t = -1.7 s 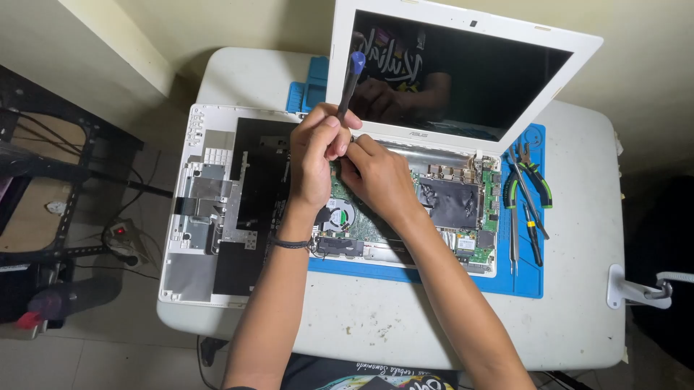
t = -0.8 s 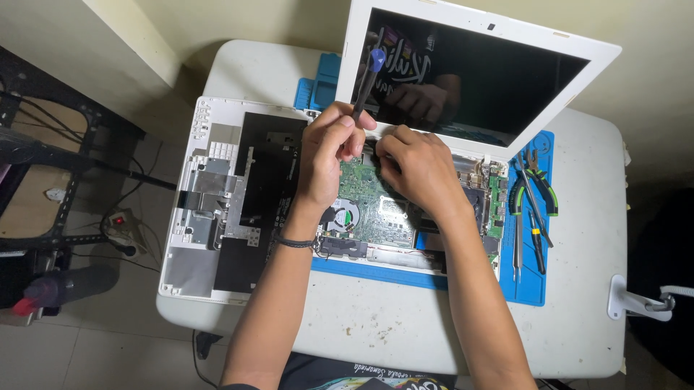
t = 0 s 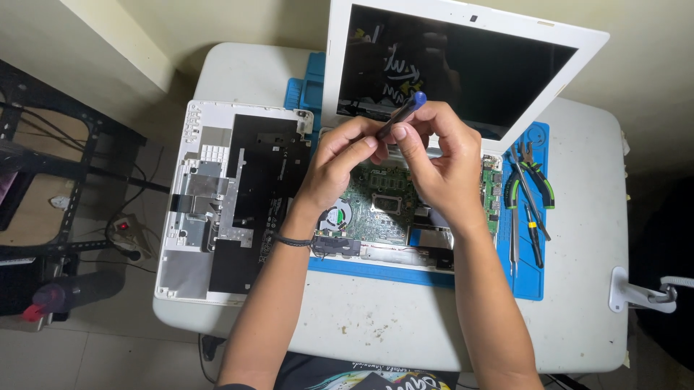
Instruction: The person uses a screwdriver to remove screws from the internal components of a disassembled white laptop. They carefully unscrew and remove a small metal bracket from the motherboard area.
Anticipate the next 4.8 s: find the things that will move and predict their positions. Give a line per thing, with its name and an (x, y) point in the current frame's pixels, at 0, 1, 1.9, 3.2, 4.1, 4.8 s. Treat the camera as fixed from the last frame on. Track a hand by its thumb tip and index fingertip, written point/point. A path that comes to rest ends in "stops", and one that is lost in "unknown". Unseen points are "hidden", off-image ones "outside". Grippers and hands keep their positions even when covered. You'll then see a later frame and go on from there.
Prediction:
black screwdriver with blue cap: (383, 131) (376, 130) (372, 130) (369, 131) (368, 130) (373, 124)
left hand: (377, 140)/(395, 136) (369, 136)/(384, 133) (367, 136)/(381, 133) (365, 137)/(378, 133) (362, 137)/(378, 137) (373, 130)/(378, 136)
right hand: (395, 123)/(396, 124) (387, 124)/(385, 124) (384, 125)/(380, 123) (380, 126)/(376, 126) (380, 128)/(377, 124) (365, 120)/(360, 126)

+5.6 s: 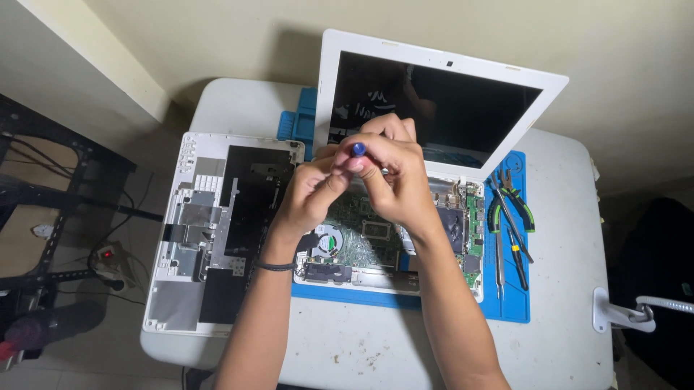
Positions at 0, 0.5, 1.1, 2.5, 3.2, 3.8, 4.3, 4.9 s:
black screwdriver with blue cap: (351, 159) (348, 173) (358, 162) (365, 158) (383, 155) (468, 137) (440, 145) (402, 138)
left hand: (351, 169)/(361, 187) (372, 167)/(365, 171) (369, 168)/(370, 158) (364, 164)/(361, 156) (344, 158)/(360, 141) (374, 172)/(377, 174) (388, 177)/(391, 174) (321, 160)/(327, 142)
right hand: (347, 160)/(335, 157) (349, 155)/(347, 137) (361, 147)/(354, 120) (360, 151)/(355, 119) (392, 130)/(388, 105) (535, 104)/(553, 86) (483, 109)/(490, 92) (443, 118)/(452, 109)

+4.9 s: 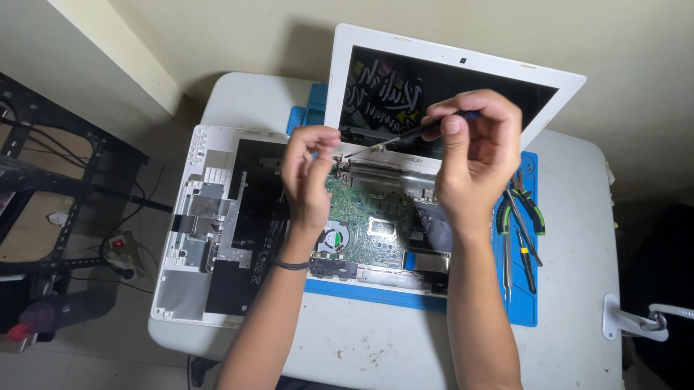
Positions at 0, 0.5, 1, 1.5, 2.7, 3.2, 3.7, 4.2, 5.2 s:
black screwdriver with blue cap: (412, 134) (369, 146) (366, 147) (364, 149) (341, 139) (346, 150) (350, 142) (350, 137) (356, 144)
left hand: (330, 155)/(336, 138) (324, 143)/(343, 140) (336, 144)/(348, 142) (340, 144)/(352, 145) (345, 145)/(354, 143) (352, 145)/(336, 160) (362, 146)/(342, 150) (356, 145)/(350, 143) (359, 148)/(365, 136)
right hand: (454, 115)/(464, 107) (389, 129)/(388, 121) (388, 130)/(381, 124) (385, 133)/(379, 127) (345, 129)/(326, 114) (346, 126)/(311, 136) (345, 141)/(356, 124) (347, 131)/(349, 107) (367, 132)/(355, 92)

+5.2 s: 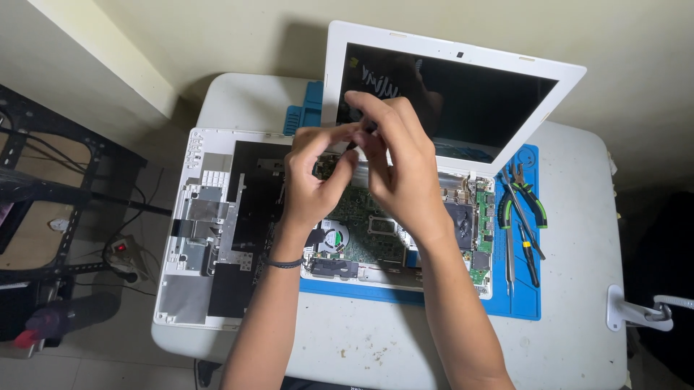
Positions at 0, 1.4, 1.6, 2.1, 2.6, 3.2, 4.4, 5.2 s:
black screwdriver with blue cap: (352, 144) (466, 138) (466, 136) (446, 147) (436, 152) (389, 164) (368, 170) (358, 165)
left hand: (356, 148)/(362, 135) (345, 161)/(359, 135) (372, 165)/(378, 152) (387, 168)/(391, 165) (393, 174)/(394, 171) (319, 148)/(331, 135) (326, 146)/(346, 142) (340, 156)/(360, 155)
right hand: (364, 131)/(349, 92) (504, 120)/(525, 105) (514, 112)/(535, 98) (484, 123)/(504, 108) (468, 130)/(487, 110) (406, 151)/(419, 122) (371, 167)/(373, 144) (355, 164)/(349, 122)

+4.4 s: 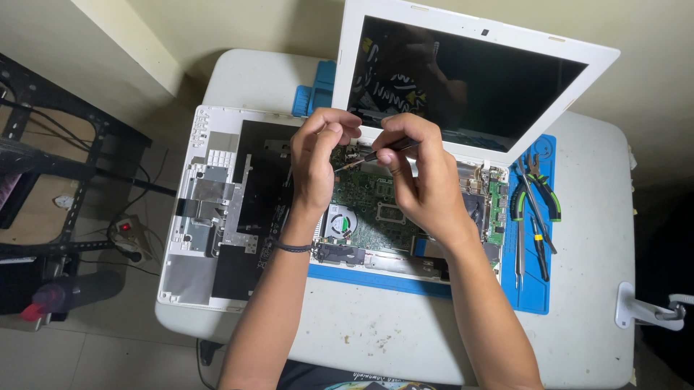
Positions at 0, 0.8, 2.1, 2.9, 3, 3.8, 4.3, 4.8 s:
black screwdriver with blue cap: (382, 153) (372, 146) (346, 125) (345, 141) (347, 147) (338, 141) (329, 137) (336, 135)
left hand: (339, 126)/(359, 123) (353, 138)/(374, 137) (341, 140)/(366, 132) (339, 146)/(359, 154) (344, 151)/(354, 146) (344, 145)/(332, 150) stops
right hand: (385, 149)/(388, 125) (370, 145)/(366, 99) (344, 127)/(332, 96) (341, 135)/(332, 117) (334, 133)/(327, 124) (327, 127)/(309, 138) (322, 136)/(319, 120) (329, 130)/(317, 130)

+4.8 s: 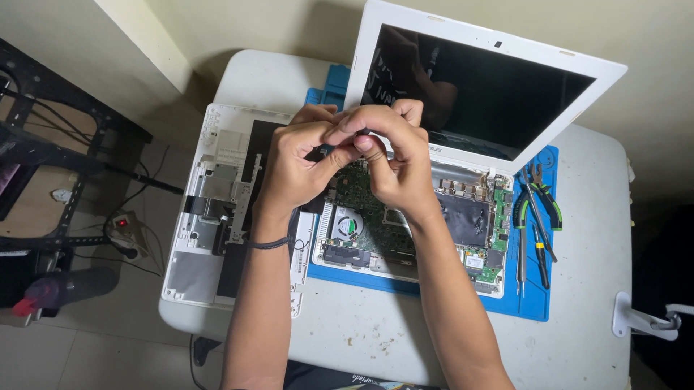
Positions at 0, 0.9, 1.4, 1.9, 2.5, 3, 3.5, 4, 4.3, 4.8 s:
right hand: (352, 133)/(340, 132) (353, 128)/(343, 121) (366, 127)/(346, 112) (355, 128)/(346, 118) (359, 135)/(344, 97) (342, 122)/(331, 115) (350, 122)/(328, 107) (346, 124)/(335, 118) (355, 122)/(336, 119) (350, 126)/(339, 113)

